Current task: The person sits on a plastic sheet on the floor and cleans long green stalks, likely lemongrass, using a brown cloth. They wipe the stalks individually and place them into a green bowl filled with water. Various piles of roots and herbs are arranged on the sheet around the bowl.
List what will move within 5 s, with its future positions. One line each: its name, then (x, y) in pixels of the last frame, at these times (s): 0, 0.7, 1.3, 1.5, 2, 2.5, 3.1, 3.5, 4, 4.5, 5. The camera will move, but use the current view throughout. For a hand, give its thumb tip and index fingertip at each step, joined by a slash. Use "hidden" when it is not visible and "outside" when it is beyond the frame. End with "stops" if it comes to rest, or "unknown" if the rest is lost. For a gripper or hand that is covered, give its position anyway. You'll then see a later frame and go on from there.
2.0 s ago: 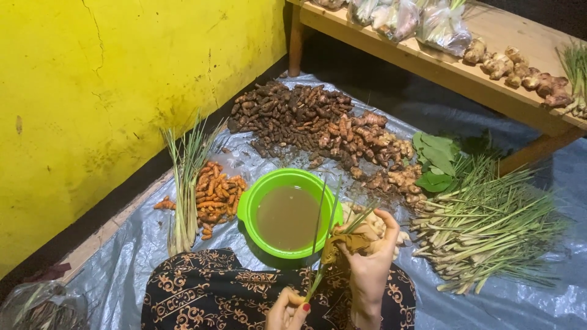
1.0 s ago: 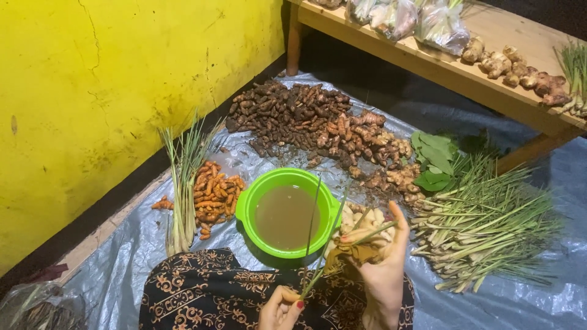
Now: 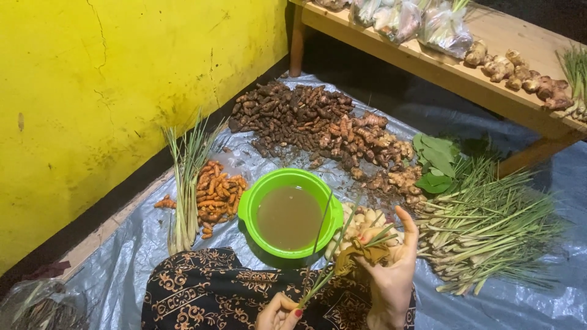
lemongrass stalk: (312, 292) (297, 284) (295, 283) (301, 284) (320, 292) (319, 293) (312, 297) (305, 298) (299, 304) (299, 299) (267, 255)
brown cloth: (360, 256) (350, 260) (342, 261) (349, 251) (369, 236) (369, 230) (365, 231) (363, 234) (360, 241) (363, 235) (344, 212)
left hand: (298, 312)/(295, 311) (286, 303)/(286, 302) (284, 303)/(283, 301) (291, 304)/(290, 305) (306, 312)/(303, 313) (304, 316)/(303, 316) (296, 320)/(294, 323) (289, 324)/(287, 323) (283, 329)/(281, 329) (282, 323)/(280, 324) (263, 275)/(265, 280)
right hand: (355, 254)/(401, 204) (342, 264)/(340, 237) (328, 250)/(326, 226) (344, 252)/(341, 232) (368, 244)/(364, 235) (370, 243)/(370, 216) (363, 237)/(366, 210) (365, 241)/(367, 209) (362, 250)/(363, 218) (363, 236)/(363, 209) (350, 206)/(336, 196)

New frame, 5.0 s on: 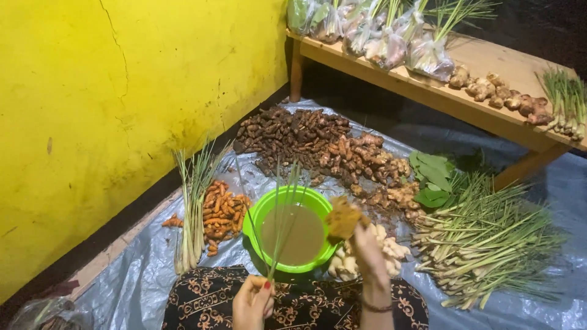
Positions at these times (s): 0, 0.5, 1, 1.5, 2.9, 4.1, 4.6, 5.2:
lemongrass stalk: (273, 266) (294, 261) (303, 258) (306, 260) (300, 252) (305, 253) (319, 248) (326, 246)
brown cloth: (345, 220) (305, 253) (304, 257) (314, 248) (297, 260) (299, 256) (315, 251) (323, 249)
left hand: (270, 286)/(271, 290) (291, 277)/(291, 281) (297, 277)/(294, 255) (301, 282)/(298, 286) (291, 280)/(303, 271) (286, 268)/(302, 258) (306, 277)/(316, 271) (316, 278)/(324, 267)
right hand: (350, 213)/(337, 206) (309, 240)/(293, 230) (308, 255)/(296, 253) (313, 260)/(297, 243) (302, 256)/(297, 233) (300, 249)/(292, 248) (316, 242)/(306, 241) (325, 238)/(316, 236)

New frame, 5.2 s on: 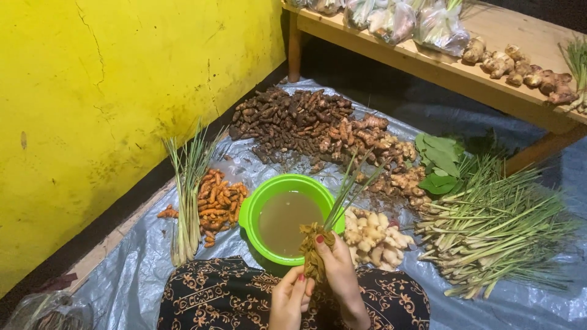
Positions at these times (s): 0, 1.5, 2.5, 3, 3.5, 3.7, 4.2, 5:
lemongrass stalk: (317, 246) (326, 271) (331, 281) (328, 284) (329, 287) (325, 288) (270, 265) (274, 272)
brown cloth: (314, 249) (342, 231) (353, 225) (351, 223) (356, 221) (354, 222) (368, 215) (282, 255)
left hand: (307, 278)/(317, 267) (313, 301)/(325, 290) (317, 313)/(327, 305) (311, 314)/(322, 310) (314, 316)/(326, 310) (309, 317)/(320, 313) (269, 279)/(277, 274) (274, 261)/(281, 265)
right hand: (315, 239)/(307, 236) (347, 215)/(340, 225) (359, 208)/(351, 211) (358, 209)/(349, 209) (363, 209)/(356, 210) (361, 208)/(352, 208) (389, 203)/(372, 193) (281, 235)/(268, 233)

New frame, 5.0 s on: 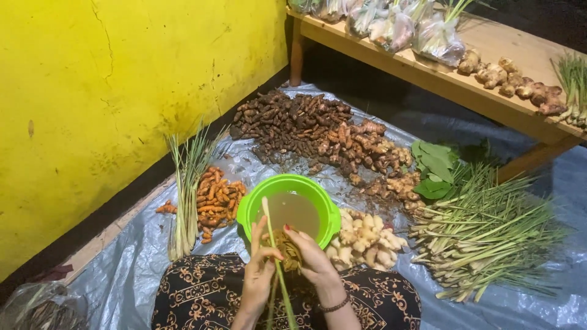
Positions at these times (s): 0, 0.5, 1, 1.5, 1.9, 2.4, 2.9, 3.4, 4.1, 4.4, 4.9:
lemongrass stalk: (278, 266) (288, 250) (281, 249) (291, 248) (309, 253) (320, 268) (325, 277) (326, 283) (324, 283) (327, 290) (315, 284)
brown cloth: (286, 250) (308, 237) (301, 238) (291, 243) (311, 252) (336, 252) (349, 252) (355, 251) (355, 247) (360, 249) (366, 244)
left hand: (278, 255)/(285, 259) (272, 243)/(290, 241) (282, 259)/(292, 258) (286, 271)/(289, 257) (299, 274)/(303, 264) (308, 289)/(314, 286) (309, 305)/(314, 303) (311, 310)/(314, 308) (307, 315)/(310, 315) (309, 317)/(314, 322) (296, 317)/(302, 316)
right hand: (285, 231)/(272, 228) (299, 219)/(298, 224) (316, 217)/(284, 219) (281, 250)/(277, 226) (304, 249)/(298, 241) (334, 244)/(324, 241) (348, 244)/(338, 239) (360, 240)/(347, 237) (362, 235)/(342, 235) (375, 238)/(350, 242) (388, 219)/(348, 220)

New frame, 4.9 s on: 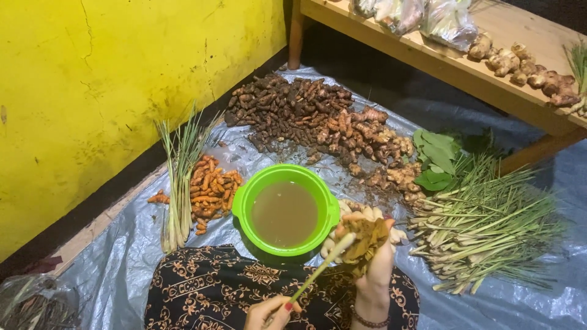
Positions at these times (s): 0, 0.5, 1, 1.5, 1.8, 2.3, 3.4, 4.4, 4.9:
lemongrass stalk: (311, 279) (304, 273) (306, 278) (306, 279) (312, 285) (314, 284) (318, 288) (313, 289) (328, 295)
brown cloth: (364, 242) (345, 238) (341, 249) (343, 252) (348, 259) (348, 257) (353, 257) (336, 253) (380, 271)
left hand: (291, 312)/(297, 311) (286, 301)/(292, 295) (290, 300)/(294, 295) (289, 301)/(297, 301) (296, 305)/(301, 305) (295, 305)/(301, 310) (299, 311)/(303, 314) (300, 314)/(308, 325) (304, 317)/(310, 315)
right hand: (388, 216)/(346, 217) (373, 218)/(338, 203) (346, 241)/(331, 234) (334, 252)/(329, 232) (353, 247)/(335, 238) (363, 236)/(337, 233) (374, 229)/(343, 233) (308, 266)/(351, 212) (370, 258)/(369, 243)

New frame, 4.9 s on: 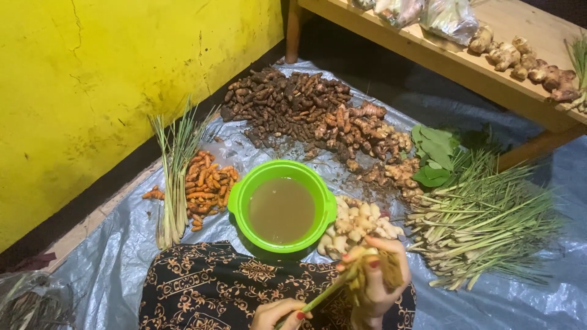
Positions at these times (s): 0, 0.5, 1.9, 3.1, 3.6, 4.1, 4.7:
lemongrass stalk: (326, 293) (214, 311) (281, 282) (281, 278) stops
brown cloth: (378, 270) hidden (340, 276) (337, 270) (335, 267) (329, 265) (329, 264)
left hand: (302, 315)/(307, 314) (266, 326)/(268, 327) (274, 294)/(274, 286) (273, 289)/(273, 282) stops
right hand: (368, 257)/(367, 241) (285, 296)/(273, 283) (321, 265)/(324, 244) (319, 261)/(322, 242) (317, 260)/(321, 240) (310, 258)/(313, 228) (309, 259)/(312, 237)

